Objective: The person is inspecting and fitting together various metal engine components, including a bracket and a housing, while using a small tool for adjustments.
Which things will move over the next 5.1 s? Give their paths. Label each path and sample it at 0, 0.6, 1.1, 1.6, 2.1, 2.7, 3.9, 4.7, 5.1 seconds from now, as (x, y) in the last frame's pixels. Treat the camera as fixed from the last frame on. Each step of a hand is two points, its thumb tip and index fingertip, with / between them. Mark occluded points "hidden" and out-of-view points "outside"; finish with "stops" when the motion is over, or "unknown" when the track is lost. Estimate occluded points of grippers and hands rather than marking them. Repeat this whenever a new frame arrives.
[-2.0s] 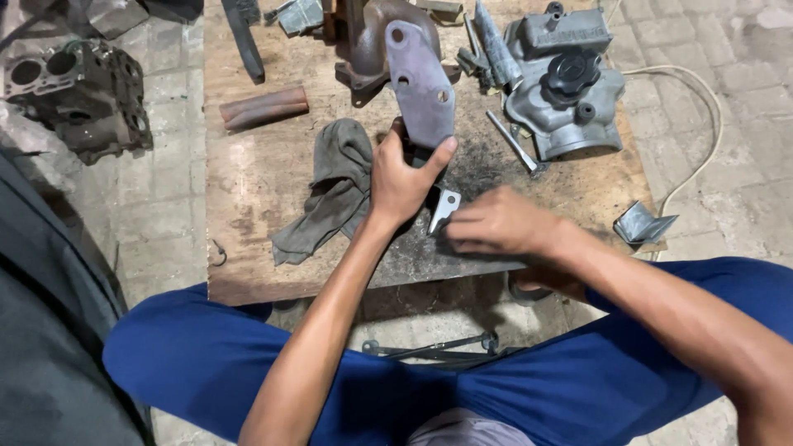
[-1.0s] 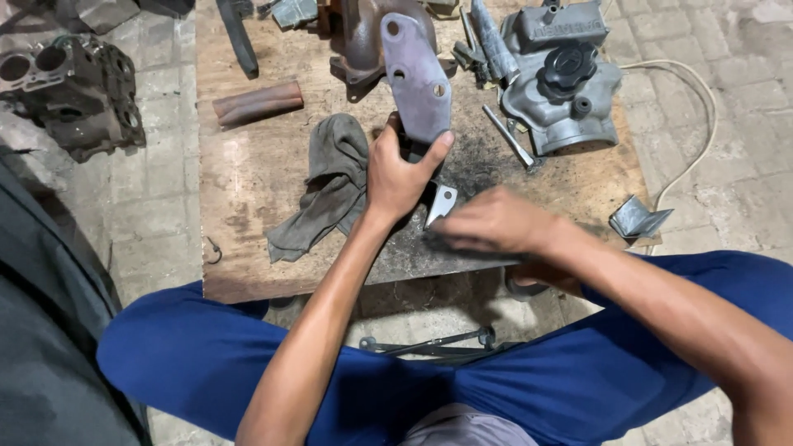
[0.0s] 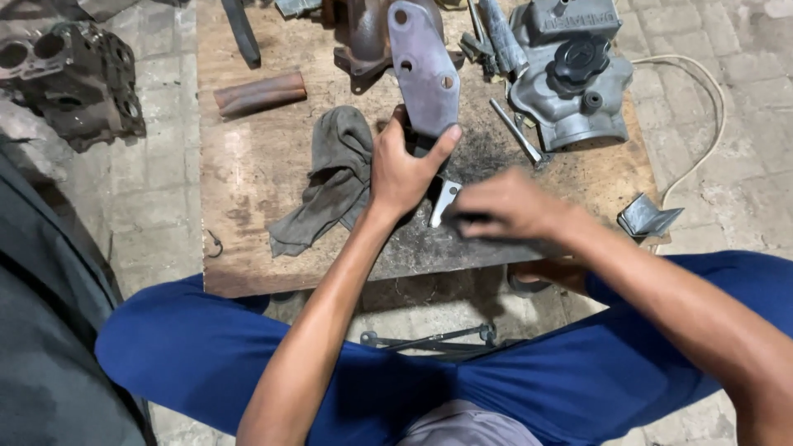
small dark piece of sandpaper: (454, 216) (456, 209) (469, 199) (493, 154) (491, 162) (463, 184) (462, 191) (467, 182) (470, 178)
right hand: (459, 230)/(464, 222) (461, 226)/(467, 219) (472, 207)/(476, 203) (499, 150)/(493, 139) (485, 171)/(488, 161) (472, 198)/(474, 193) (472, 209)/(462, 206) (472, 202)/(465, 198) (478, 197)/(471, 190)

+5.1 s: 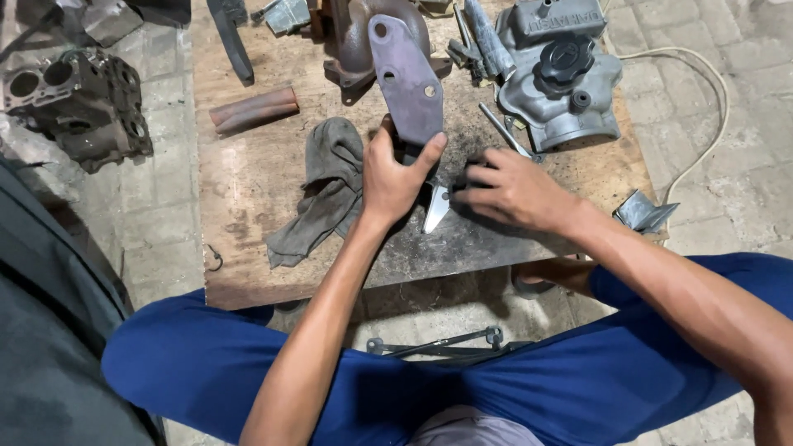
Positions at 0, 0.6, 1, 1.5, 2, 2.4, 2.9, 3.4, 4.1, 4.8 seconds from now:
small dark piece of sandpaper: (462, 185) (458, 191) (459, 184) (456, 188) (459, 183) (460, 183) (453, 201) (460, 184) (456, 186) (447, 203)
right hand: (471, 202)/(464, 196) (462, 215)/(464, 209) (467, 204)/(458, 197) (466, 210)/(456, 205) (467, 199)/(459, 198) (469, 200)/(463, 198) (463, 219)/(455, 218) (466, 200)/(462, 197) (462, 201)/(458, 200) (453, 219)/(454, 218)

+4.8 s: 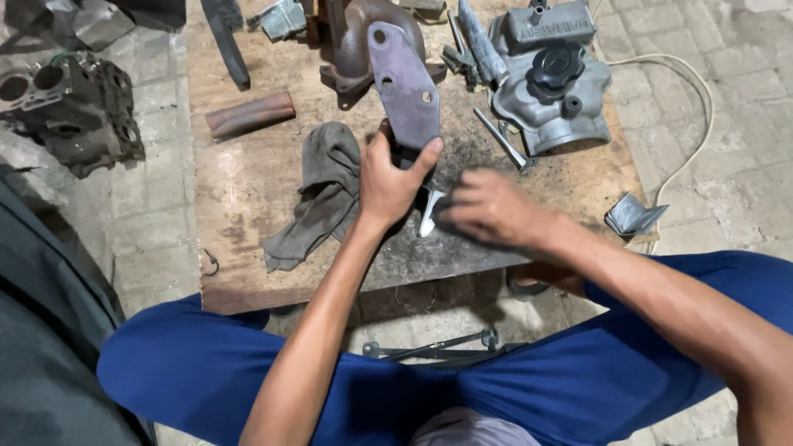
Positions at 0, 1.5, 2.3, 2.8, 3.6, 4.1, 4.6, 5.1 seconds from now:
small dark piece of sandpaper: (445, 204) (457, 192) (438, 221) (446, 186) (439, 193) (433, 226) (481, 123) (458, 161)
right hand: (450, 221)/(452, 219) (461, 212)/(469, 207) (443, 235)/(449, 228) (453, 213)/(453, 204) (445, 203)/(454, 198) (442, 233)/(450, 232) (484, 126)/(476, 116) (453, 191)/(444, 145)

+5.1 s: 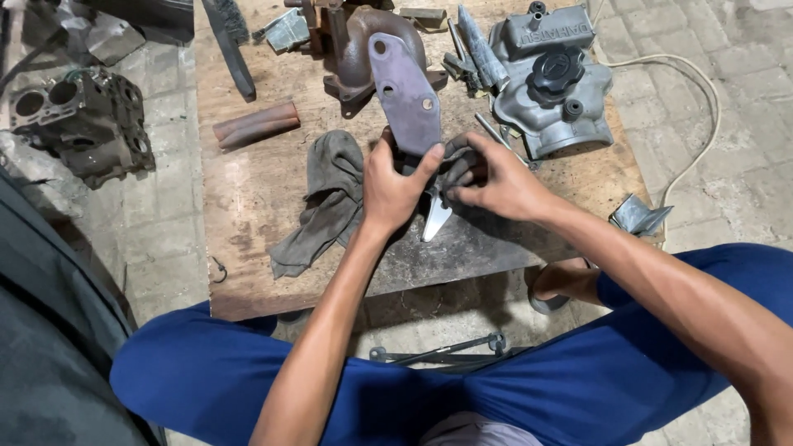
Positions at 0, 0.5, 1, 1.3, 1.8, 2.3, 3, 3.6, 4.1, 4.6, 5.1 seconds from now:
right hand: (453, 195)/(444, 150) (449, 204)/(449, 179) (441, 194)/(449, 179) (445, 201)/(451, 183) (443, 197)/(449, 185) (478, 170)/(467, 151) (457, 206)/(452, 180) (445, 202)/(450, 176) (460, 206)/(451, 175) (447, 201)/(438, 169) (445, 201)/(441, 174)

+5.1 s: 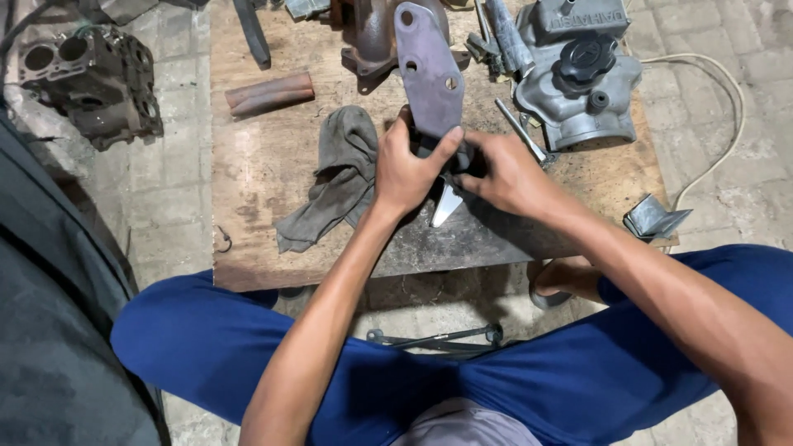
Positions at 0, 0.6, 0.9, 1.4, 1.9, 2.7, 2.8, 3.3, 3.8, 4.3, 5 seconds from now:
small dark piece of sandpaper: (462, 161) (467, 160) (474, 156) (467, 161) (470, 161) (471, 164) (467, 163) (466, 165) (462, 170) (478, 159) (498, 159)
right hand: (458, 185)/(456, 157) (464, 182)/(460, 155) (479, 183)/(465, 154) (457, 185)/(460, 163) (471, 187)/(463, 167) (474, 189)/(476, 172) (463, 188)/(465, 171) (460, 188)/(482, 175) (462, 193)/(464, 179) (473, 177)/(474, 163) (495, 170)/(494, 159)

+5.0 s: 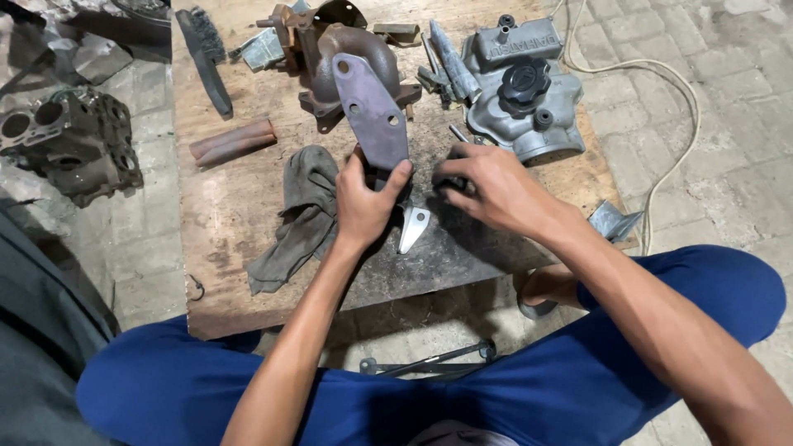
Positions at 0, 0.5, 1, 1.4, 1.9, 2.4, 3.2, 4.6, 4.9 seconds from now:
small dark piece of sandpaper: (450, 182) (443, 198) (424, 196) (421, 195) (419, 181) (416, 180) (426, 197) stops
right hand: (448, 193)/(446, 182) (438, 209)/(436, 196) (426, 211)/(420, 197) (424, 211)/(419, 196) (427, 212)/(421, 196) (433, 214)/(424, 195) (434, 222)/(441, 210) (438, 213)/(431, 194) (432, 218)/(430, 197)

